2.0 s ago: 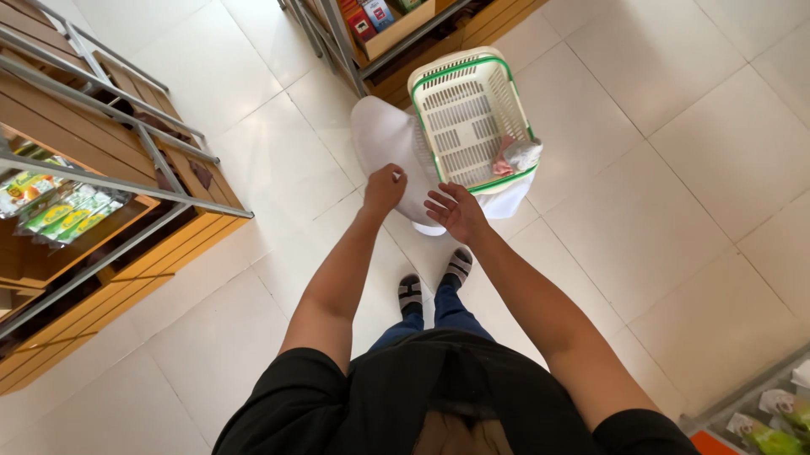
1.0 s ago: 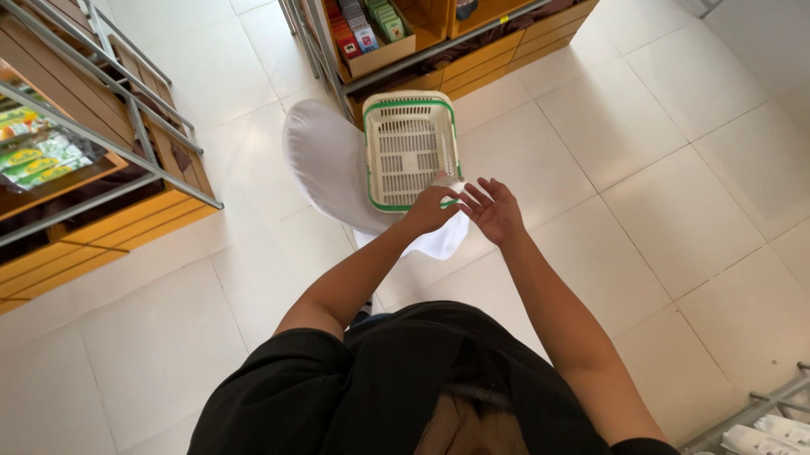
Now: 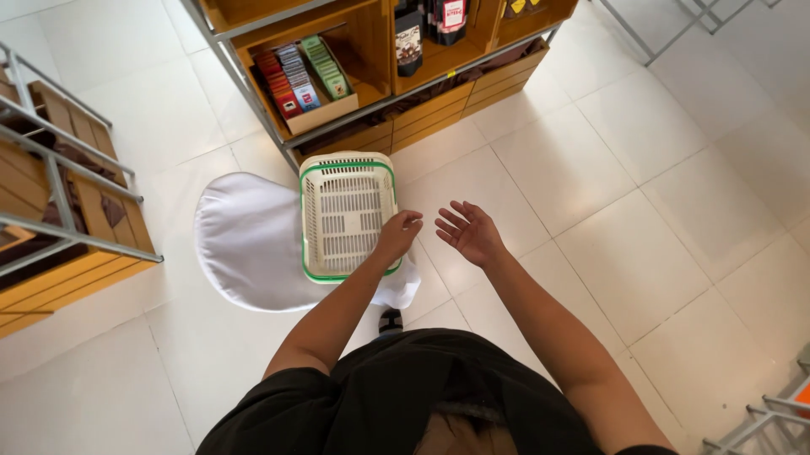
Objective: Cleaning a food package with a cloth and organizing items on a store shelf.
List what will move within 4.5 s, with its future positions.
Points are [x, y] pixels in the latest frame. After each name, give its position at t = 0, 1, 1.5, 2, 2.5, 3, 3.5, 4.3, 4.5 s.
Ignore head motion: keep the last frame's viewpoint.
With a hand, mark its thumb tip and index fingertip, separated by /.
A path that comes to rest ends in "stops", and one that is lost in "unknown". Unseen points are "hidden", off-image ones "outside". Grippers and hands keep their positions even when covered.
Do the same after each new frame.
left hand: [422, 224]/[422, 217] [449, 169]/[445, 164] [413, 163]/[411, 159] [372, 136]/[371, 134] [385, 118]/[383, 115] [394, 106]/[391, 104] [394, 98]/[387, 96] [350, 94]/[328, 95] [345, 97]/[325, 98]
right hand: [467, 201]/[455, 201] [489, 129]/[476, 136] [459, 116]/[449, 125] [428, 106]/[420, 116] [422, 94]/[416, 104] [410, 74]/[404, 86] [399, 76]/[393, 86] [367, 75]/[359, 80] [368, 75]/[360, 77]

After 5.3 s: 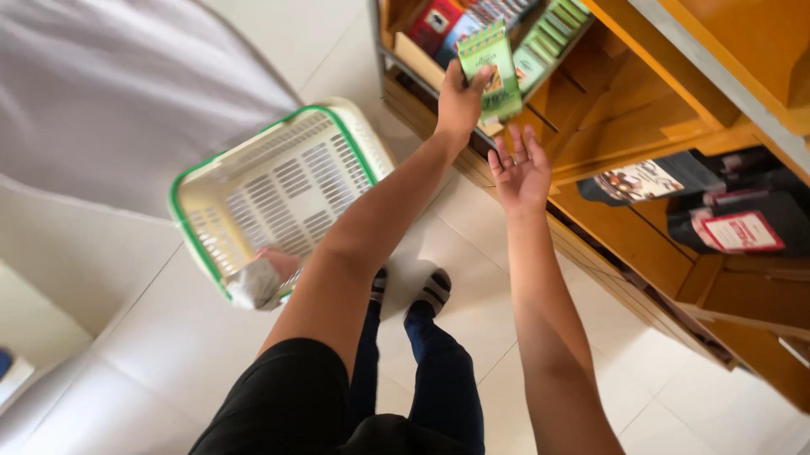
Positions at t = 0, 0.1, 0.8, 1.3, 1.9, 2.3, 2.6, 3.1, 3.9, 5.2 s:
bunch of green chocolate bars: [491, 73] [475, 88] [387, 176] [389, 167] stops
bunch of green chocolate bars: [529, 68] [529, 68] [529, 68] [529, 68] [529, 68] [529, 68] [529, 68] [687, 85] [501, 129] [413, 193]
left hand: [486, 71]/[481, 71] [468, 84]/[460, 80] [379, 182]/[357, 163] [396, 201]/[387, 179] [503, 234]/[503, 218] [575, 211]/[571, 191] [601, 149]/[593, 121] [608, 102]/[600, 62] [473, 132]/[468, 119] [394, 197]/[398, 183]
right hand: [533, 142]/[528, 130] [521, 146]/[519, 134] [406, 209]/[411, 195] [418, 230]/[421, 216] [547, 261]/[546, 244] [609, 242]/[604, 225] [642, 194]/[636, 178] [639, 164]/[630, 147] [545, 173]/[534, 156] [411, 210]/[412, 198]

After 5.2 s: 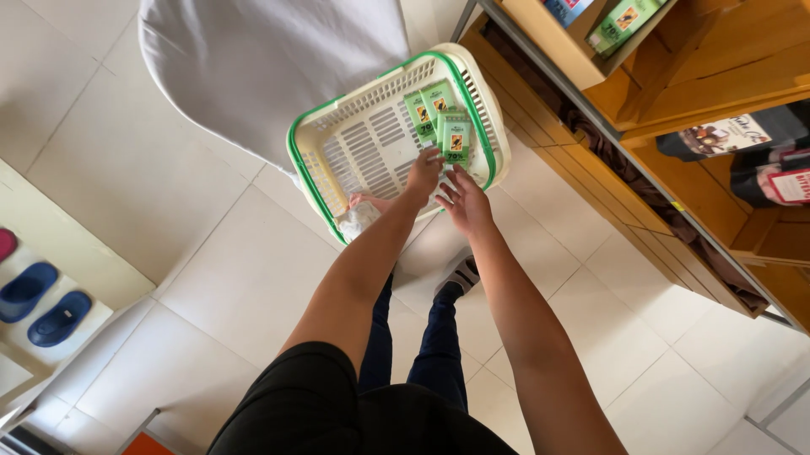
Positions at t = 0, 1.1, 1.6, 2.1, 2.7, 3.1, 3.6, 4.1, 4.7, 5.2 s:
bunch of green chocolate bars: [623, 21] [623, 21] [623, 21] [623, 21] [623, 21] [623, 21] [614, 26] [620, 25] [551, 82] [479, 155]
left hand: [435, 163]/[438, 150] [469, 201]/[481, 189] [561, 283]/[570, 268] [625, 285]/[627, 269] [604, 129]/[601, 120] [616, 53]/[602, 37] [623, 14]/[608, 11] [621, 9]/outside [542, 92]/[530, 72] [471, 154]/[454, 142]
right hand: [457, 173]/[455, 163] [545, 235]/[539, 220] [638, 322]/[628, 307] [700, 308]/[681, 289] [645, 146]/[633, 135] [656, 76]/[656, 64] [651, 58]/[662, 40] [641, 66]/[649, 47] [555, 128]/[548, 112] [489, 177]/[491, 166]

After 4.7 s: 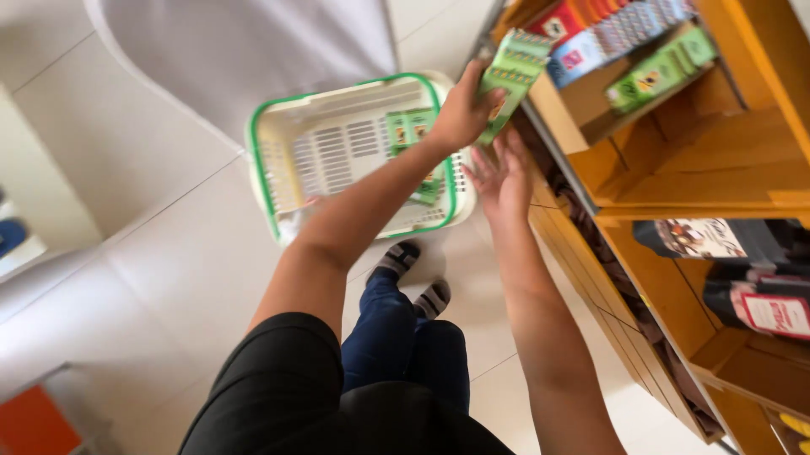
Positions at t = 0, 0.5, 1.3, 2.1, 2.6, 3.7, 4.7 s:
bunch of green chocolate bars: [510, 83] [431, 166] [434, 195] [434, 195] [434, 195] [434, 195] hidden
bunch of green chocolate bars: [658, 72] [658, 72] [658, 72] [733, 71] [710, 95] [553, 173] [425, 199]
orange wooden shelf panel: hidden hidden outside hidden hidden [729, 201] [713, 211]
left hand: [500, 95]/[491, 68] [421, 162]/[408, 145] [660, 153]/[682, 132] [698, 100]/[715, 43] [700, 93]/[688, 89] [549, 183]/[545, 156] [448, 192]/[454, 171]
right hand: [510, 149]/[509, 131] [434, 193]/[443, 184] [691, 196]/[679, 183] [782, 136]/[765, 114] [772, 150]/[760, 121] [608, 219]/[596, 191] [536, 240]/[529, 224]

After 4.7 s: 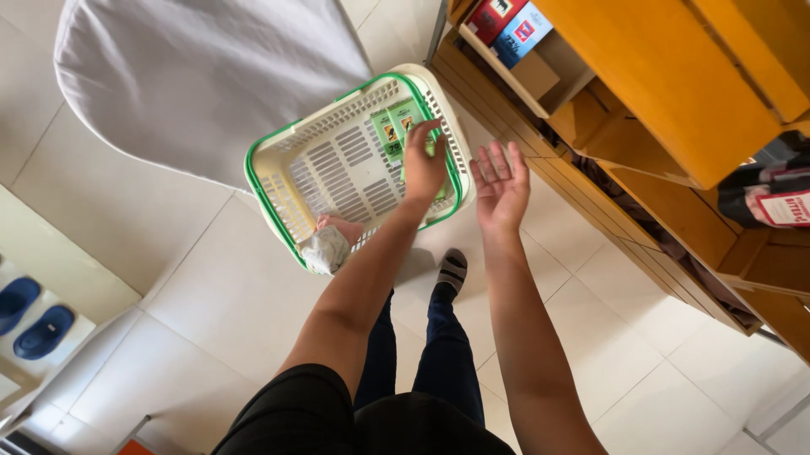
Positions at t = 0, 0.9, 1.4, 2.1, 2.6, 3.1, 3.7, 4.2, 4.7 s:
pink cloth: [342, 227] [342, 227] [342, 227] [342, 227] [342, 227] [342, 227] [365, 203] [355, 186] [351, 172]
grey-white cloth: [325, 249] [325, 249] [325, 249] [325, 249] [325, 249] [346, 227] [365, 224] [338, 201] [363, 197]
bunch of green chocolate bars: [433, 171] [433, 171] [433, 171] [433, 171] [433, 171] [440, 144] [441, 147] [413, 186] [415, 197]
orange wooden shelf panel: [658, 82] outside outside outside hidden hidden hidden hidden hidden
left hand: [439, 135]/[440, 115] outside outside [496, 136]/[503, 121] [364, 190]/[360, 173] [351, 212]/[344, 192] [365, 227]/[360, 205] [339, 205]/[334, 186] [360, 208]/[358, 189]
right hand: [521, 153]/[513, 143] [710, 27]/[690, 21] outside [621, 108]/[617, 97] [416, 178]/[423, 165] [433, 165]/[458, 143] [432, 161]/[454, 147] [407, 185]/[412, 179] [410, 198]/[418, 192]

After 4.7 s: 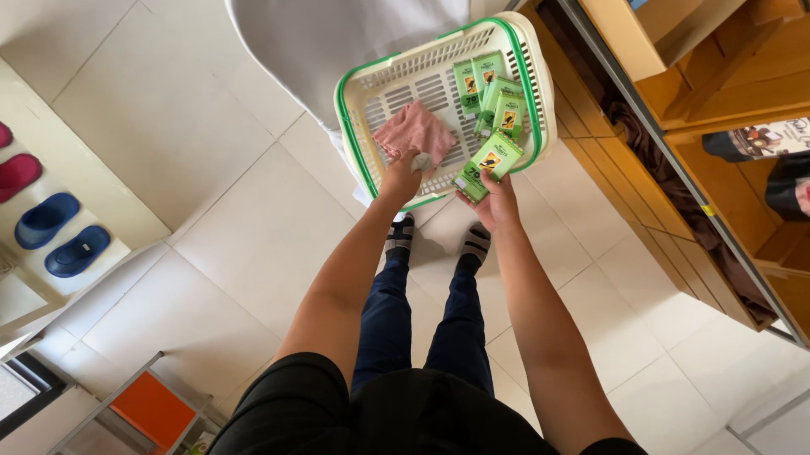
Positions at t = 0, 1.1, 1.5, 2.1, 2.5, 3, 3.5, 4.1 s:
pink cloth: [415, 133] [420, 138] [402, 110] [554, 141] [665, 134] [678, 36] outside outside
grey-white cloth: [421, 162] hidden hidden [380, 173] stops
bunch of green chocolate bars: [489, 166] [453, 140] [423, 143] stops
left hand: [420, 173]/[420, 152] [414, 146]/[404, 135] [409, 133]/[388, 116] [548, 156]/[539, 124] [631, 176]/[648, 140] [630, 71]/[654, 37] outside outside
right hand: [481, 166]/[489, 161] [451, 143]/[459, 138] [449, 150]/[453, 138] [545, 154]/[554, 146] [627, 152]/[643, 151] [655, 105]/[660, 94] [676, 57]/[685, 45] [691, 60]/[695, 50]

